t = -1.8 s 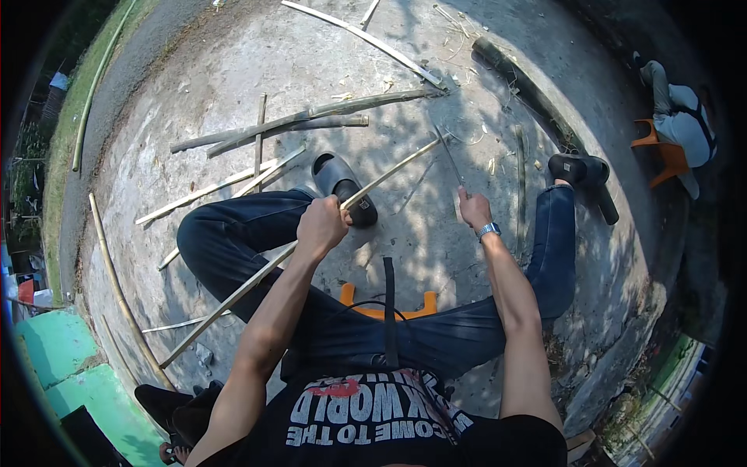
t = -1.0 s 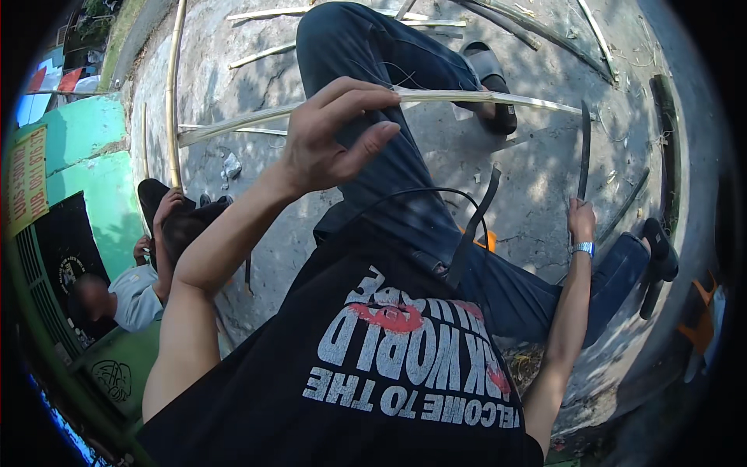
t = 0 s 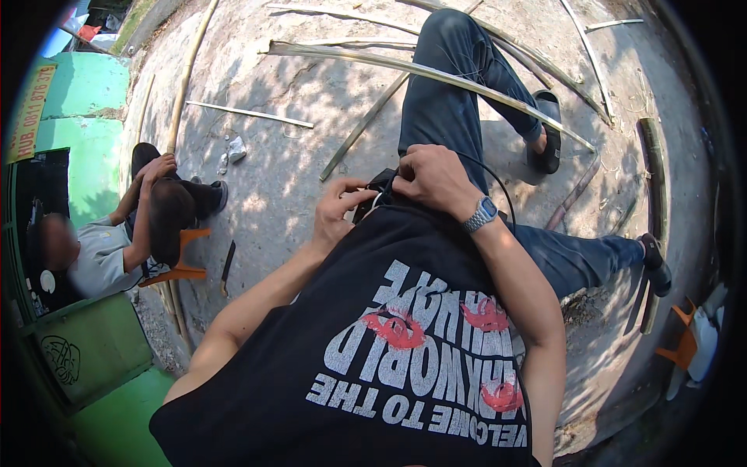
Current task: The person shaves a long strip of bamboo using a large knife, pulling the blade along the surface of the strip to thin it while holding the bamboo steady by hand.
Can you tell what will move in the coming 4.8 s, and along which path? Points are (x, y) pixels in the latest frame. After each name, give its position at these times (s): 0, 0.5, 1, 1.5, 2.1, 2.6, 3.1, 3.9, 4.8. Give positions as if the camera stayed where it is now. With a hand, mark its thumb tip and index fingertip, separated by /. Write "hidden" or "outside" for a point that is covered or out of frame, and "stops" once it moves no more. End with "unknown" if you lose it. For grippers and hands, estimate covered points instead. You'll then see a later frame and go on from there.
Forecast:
left hand: (374, 201)/(371, 186) (357, 200)/(357, 201) (354, 189)/(338, 178) (354, 187)/(334, 175) (356, 191)/(338, 179) (364, 209)/(364, 189) (354, 232)/(354, 219) (344, 236)/(338, 215) (345, 236)/(340, 218)
right hand: (400, 176)/(409, 173) (400, 207)/(384, 201) (397, 206)/(381, 197) (397, 203)/(381, 195) (390, 202)/(383, 196) (396, 213)/(396, 208) (381, 217)/(384, 208) (356, 218)/(357, 210) (358, 216)/(357, 211)

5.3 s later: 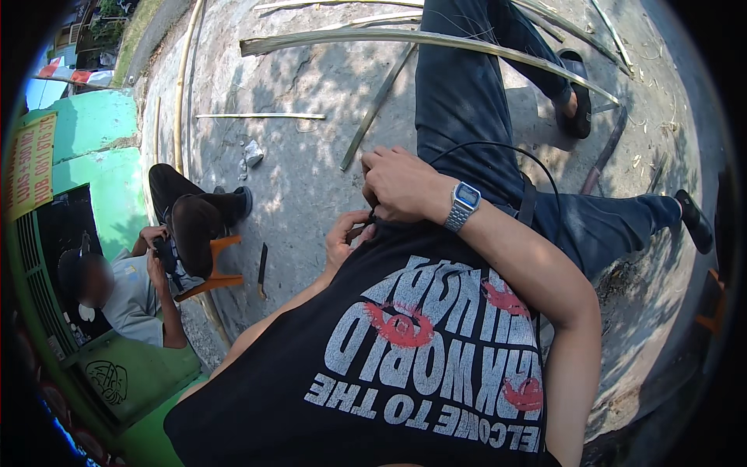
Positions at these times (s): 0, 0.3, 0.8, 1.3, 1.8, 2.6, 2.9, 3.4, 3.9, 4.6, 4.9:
long bamboo strip: (455, 42) (455, 42) (455, 42) (455, 42) (455, 42) (455, 42) (455, 42) (469, 62) (478, 95) stops
large knife (machete): (607, 152) (607, 152) (607, 152) (607, 152) (607, 152) (607, 152) (607, 152) (607, 152) (598, 158) (606, 135) (601, 133)
left hand: (372, 224)/(371, 214) (372, 224)/(371, 213) (373, 225)/(372, 214) (373, 227)/(371, 215) (382, 221)/(379, 208) (385, 219)/(380, 204) (385, 219)/(380, 202) (470, 59)/(473, 36) (565, 107)/(565, 85) (562, 86)/(556, 80) (560, 89)/(554, 87)
right hand: (383, 204)/(381, 199) (384, 202)/(381, 197) (385, 204)/(382, 199) (381, 208)/(381, 202) (389, 204)/(386, 200) (388, 203)/(384, 198) (390, 202)/(386, 197) (633, 90)/(636, 90) (574, 184)/(585, 194) (605, 156)/(595, 168) (605, 164)/(603, 183)

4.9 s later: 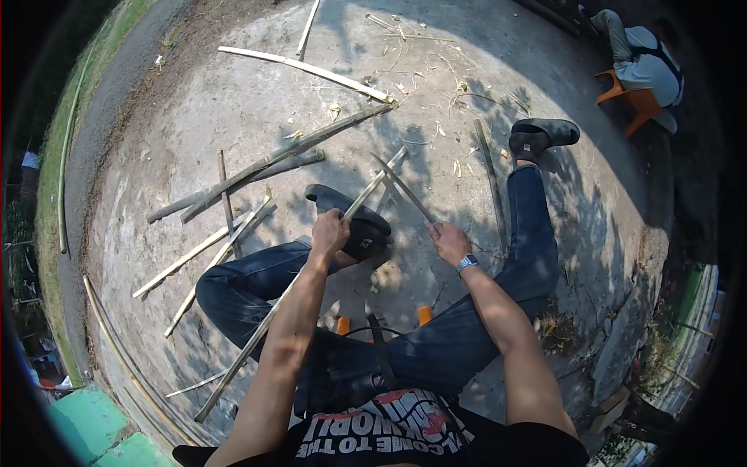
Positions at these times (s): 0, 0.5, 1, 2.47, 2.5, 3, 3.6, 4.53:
long bamboo strip: (308, 266) (341, 220) (341, 221) (327, 239) (327, 240) (310, 244) (273, 295) (324, 240)
large knife (machete): (409, 194) (383, 192) (400, 180) (387, 199) (402, 188) (396, 204) (378, 197) (394, 190)
left hand: (348, 216)/(343, 216) (343, 217)/(340, 227) (344, 217)/(343, 230) (332, 234)/(326, 236) (331, 238)/(324, 242) (314, 243)/(310, 248) (317, 240)/(311, 243) (322, 237)/(319, 243)
right hand: (429, 223)/(443, 231) (416, 221)/(431, 227) (426, 205)/(435, 211) (421, 210)/(432, 216) (428, 207)/(438, 214) (430, 223)/(441, 230) (414, 220)/(429, 227) (422, 214)/(436, 220)

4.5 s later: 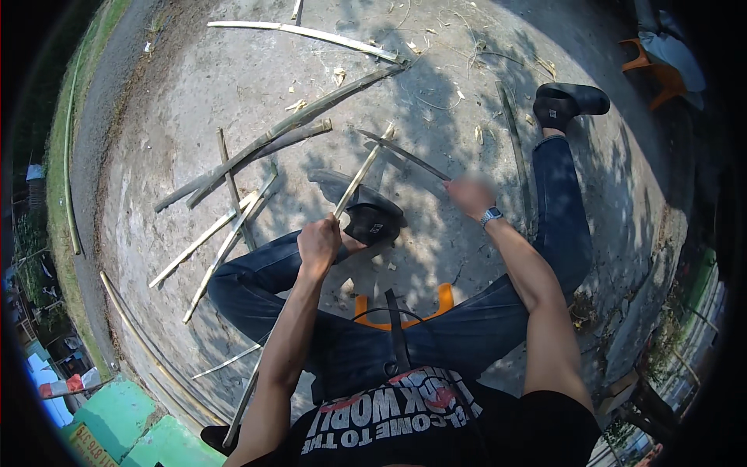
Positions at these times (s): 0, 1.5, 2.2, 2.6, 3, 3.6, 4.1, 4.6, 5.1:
long bamboo strip: (336, 215) hidden (340, 228) (353, 215) (354, 219) (357, 204) (360, 203) (352, 215) (334, 232)
large knife (machete): (411, 158) (461, 111) (469, 149) (206, 459) (320, 169) (388, 187) (373, 217) (390, 158) (395, 160)
right hand: (442, 186)/(458, 192) (476, 186)/(455, 208) (470, 208)/(452, 230) (265, 422)/(260, 379) (380, 223)/(403, 213) (430, 220)/(446, 221) (424, 242)/(442, 238) (438, 187)/(453, 187) (441, 181)/(455, 179)

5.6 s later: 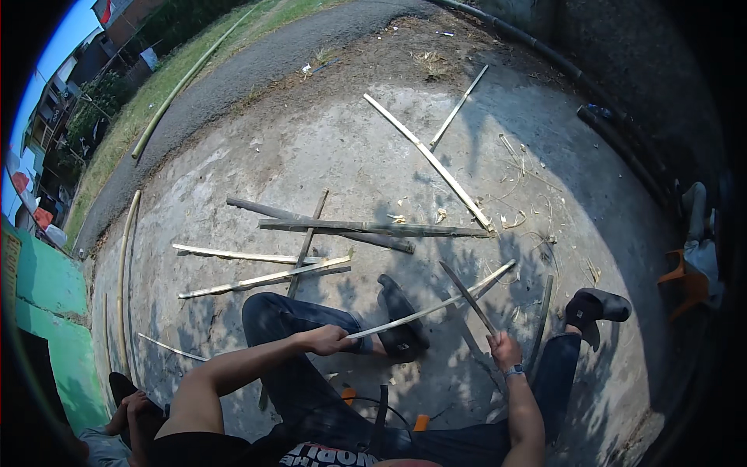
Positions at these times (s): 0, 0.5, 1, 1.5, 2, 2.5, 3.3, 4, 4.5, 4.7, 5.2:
long bamboo strip: (364, 333) (364, 326) (380, 309) (379, 318) (382, 324) (396, 331) (388, 330) (402, 325) (391, 323) (393, 323) (401, 326)
large knife (machete): (472, 302) (498, 281) (461, 286) (484, 302) (451, 299) (479, 300) (420, 321) (427, 320) (457, 305) (520, 284) (494, 305)
left hand: (359, 336)/(347, 343) (354, 329)/(338, 343) (329, 328)/(310, 339) (315, 332)/(296, 339) (358, 329)/(352, 331) (378, 337)/(375, 340) (372, 337)/(369, 337) (361, 335)/(350, 348) (346, 336)/(332, 351) (342, 333)/(329, 348) (358, 338)/(346, 354)
right hand: (489, 332)/(499, 339) (504, 314)/(512, 321) (486, 320)/(495, 325) (498, 333)/(505, 338) (466, 340)/(470, 347) (485, 335)/(488, 340) (443, 354)/(457, 358) (463, 347)/(474, 351) (480, 338)/(489, 342) (511, 312)/(512, 322) (479, 344)/(488, 352)

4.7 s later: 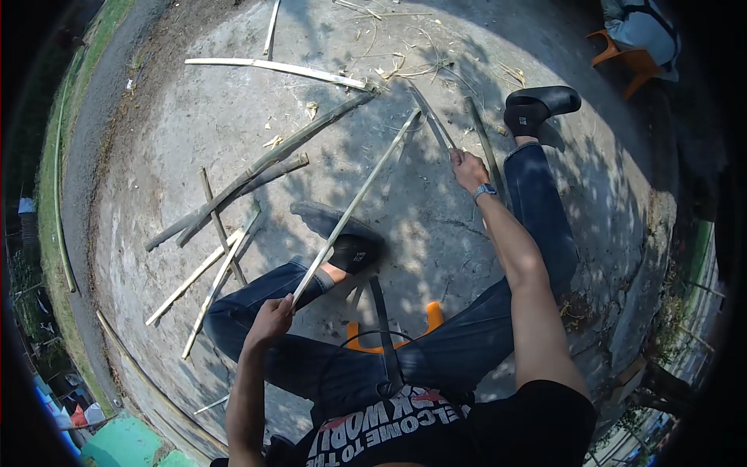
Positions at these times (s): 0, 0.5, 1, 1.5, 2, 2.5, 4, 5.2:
long bamboo strip: (329, 243) (340, 240) (351, 242) (337, 253) (307, 264) (257, 270) (248, 264) (207, 293)
large knife (machete): (435, 120) (419, 157) (400, 186) (355, 229) (363, 195) (421, 135) (379, 187) (473, 181)
left hand: (291, 288)/(293, 310) (310, 281)/(312, 303) (327, 275)/(327, 291) (328, 269)/(321, 280) (284, 294)/(275, 305) (237, 315)/(238, 326) (237, 279)/(226, 276) (175, 328)/(174, 338)
right hand: (444, 153)/(453, 161) (430, 206)/(446, 208) (440, 215)/(458, 218) (416, 243)/(436, 238) (413, 214)/(426, 209) (456, 175)/(464, 180) (430, 223)/(449, 229) (514, 276)/(487, 270)

